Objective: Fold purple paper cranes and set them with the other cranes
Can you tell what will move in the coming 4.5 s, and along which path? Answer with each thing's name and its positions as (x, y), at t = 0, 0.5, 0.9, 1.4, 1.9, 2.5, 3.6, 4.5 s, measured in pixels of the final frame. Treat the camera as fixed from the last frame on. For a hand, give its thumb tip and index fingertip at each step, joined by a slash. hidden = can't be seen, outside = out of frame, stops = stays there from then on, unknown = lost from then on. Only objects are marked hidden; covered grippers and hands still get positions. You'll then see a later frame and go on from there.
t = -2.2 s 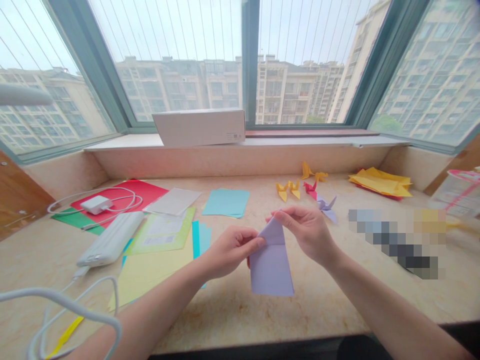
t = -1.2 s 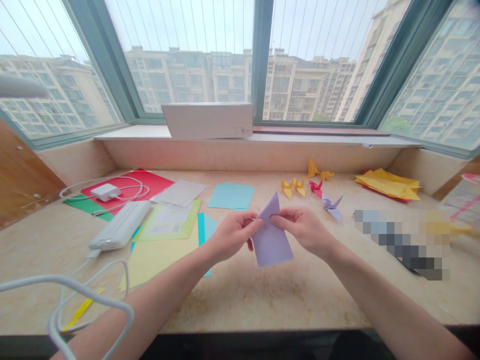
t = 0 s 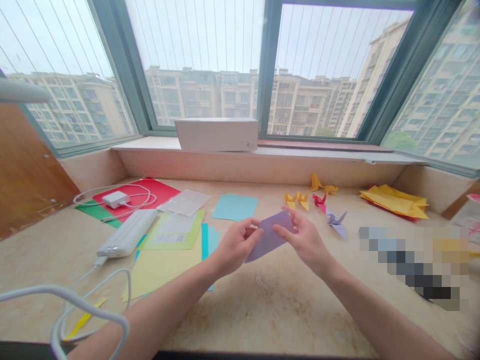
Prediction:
purple origami paper: (269, 236) (259, 244) (259, 245) (261, 241) (281, 239) (276, 229) (283, 244) (282, 246)
left hand: (268, 231)/(267, 232) (261, 224)/(263, 234) (260, 223)/(261, 236) (258, 220)/(258, 227) (273, 234)/(273, 241) (272, 235)/(274, 236) (275, 240)/(272, 256) (273, 236)/(274, 244)
right hand: (274, 226)/(278, 210) (278, 239)/(263, 231) (278, 243)/(259, 234) (270, 237)/(268, 224) (278, 228)/(280, 201) (277, 228)/(275, 233) (280, 226)/(273, 218) (288, 219)/(279, 215)

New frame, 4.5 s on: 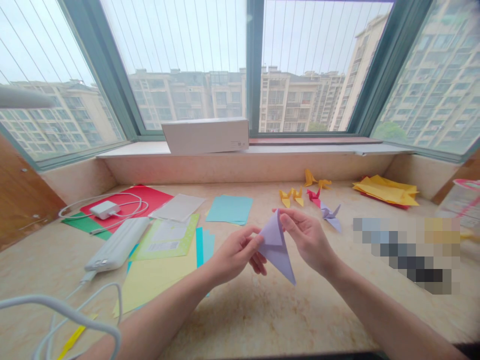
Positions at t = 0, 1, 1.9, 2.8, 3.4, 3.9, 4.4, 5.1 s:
purple origami paper: (276, 245) (274, 237) (266, 223) (256, 245) (255, 241) (256, 243) (254, 238) (257, 242)
left hand: (266, 236)/(268, 243) (262, 232)/(263, 252) (261, 228)/(253, 218) (261, 228)/(265, 238) (255, 224)/(257, 232) (258, 228)/(259, 234) (255, 224)/(256, 229) (258, 228)/(259, 232)
right hand: (280, 217)/(271, 214) (279, 216)/(278, 219) (277, 216)/(277, 220) (275, 239)/(258, 234) (273, 239)/(258, 224) (269, 229)/(262, 234) (276, 222)/(272, 242) (271, 230)/(271, 242)

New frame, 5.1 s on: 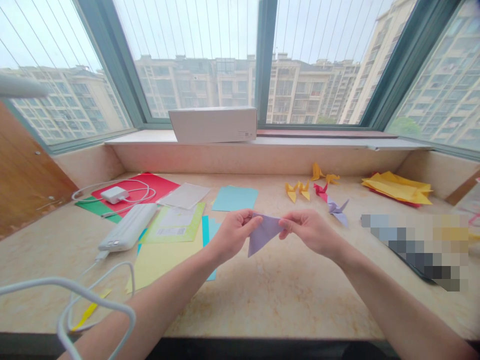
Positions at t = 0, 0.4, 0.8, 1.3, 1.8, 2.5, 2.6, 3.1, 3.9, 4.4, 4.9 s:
purple origami paper: (263, 232) (262, 230) (260, 225) (260, 227) (266, 218) (273, 228) (273, 228) (276, 225) (266, 197) (264, 204) (261, 208)
left hand: (264, 218)/(265, 223) (263, 218)/(264, 222) (258, 213)/(259, 217) (260, 215)/(260, 219) (269, 224)/(269, 224) (266, 230)/(266, 243) (265, 230)/(263, 244) (263, 228)/(254, 241) (271, 203)/(268, 202) (267, 205)/(264, 205) (270, 208)/(262, 200)
right hand: (277, 221)/(277, 233) (280, 217)/(281, 236) (297, 198)/(286, 214) (283, 217)/(279, 230) (280, 214)/(278, 220) (275, 225)/(269, 229) (277, 223)/(271, 231) (280, 220)/(273, 225) (273, 219)/(260, 216) (289, 203)/(283, 197) (273, 220)/(268, 213)

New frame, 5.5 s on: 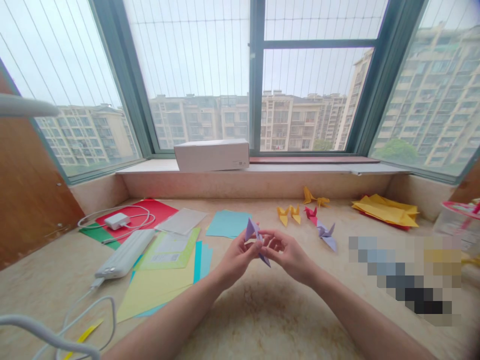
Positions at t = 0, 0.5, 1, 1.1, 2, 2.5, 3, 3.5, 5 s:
purple origami paper: (254, 238) (251, 233) (258, 234) (259, 237) (267, 240) (263, 248) (272, 249) (271, 247) (264, 245)
left hand: (263, 242)/(264, 227) (263, 241)/(262, 229) (263, 240)/(262, 228) (263, 240)/(263, 229) (265, 246)/(265, 225) (263, 242)/(267, 233) (263, 251)/(274, 238) (261, 246)/(270, 234) (263, 241)/(264, 241)
right hand: (260, 249)/(256, 235) (260, 251)/(255, 237) (263, 248)/(258, 235) (266, 246)/(259, 234) (272, 240)/(266, 236) (268, 241)/(267, 233) (266, 245)/(267, 232) (275, 242)/(268, 233) (268, 238)/(268, 233)

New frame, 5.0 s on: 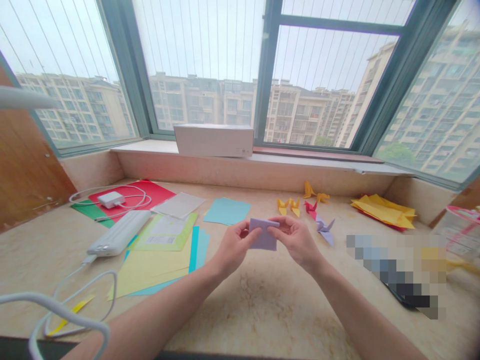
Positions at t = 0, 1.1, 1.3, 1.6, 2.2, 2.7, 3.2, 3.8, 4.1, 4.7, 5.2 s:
purple origami paper: (263, 234) (267, 243) (269, 240) (272, 249) (270, 259) (269, 249) (263, 235) (267, 225) (269, 227) (269, 228) (264, 228)
left hand: (264, 230)/(263, 231) (274, 244)/(273, 251) (275, 247)/(274, 257) (278, 253)/(275, 268) (279, 264)/(263, 278) (274, 250)/(257, 271) (271, 239)/(271, 255) (252, 219)/(254, 206) (259, 227)/(260, 218) (263, 232)/(262, 218) (260, 229)/(258, 216)
right hand: (268, 227)/(268, 223) (274, 222)/(270, 229) (278, 219)/(274, 230) (270, 227)/(269, 235) (265, 235)/(265, 244) (269, 230)/(268, 239) (272, 223)/(267, 219) (276, 223)/(275, 215) (275, 223)/(275, 222) (273, 226)/(275, 206) (273, 225)/(269, 208)

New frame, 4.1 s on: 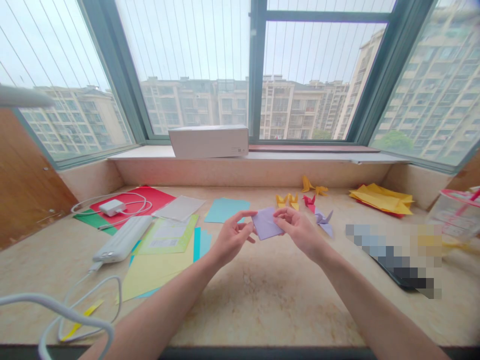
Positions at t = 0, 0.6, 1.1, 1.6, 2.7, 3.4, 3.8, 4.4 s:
right hand: (273, 219)/(273, 218) (271, 222)/(272, 203) (271, 220)/(267, 205) (268, 226)/(266, 207) (270, 223)/(268, 218) (272, 221)/(267, 219) (277, 223)/(269, 220) (273, 219)/(274, 209)

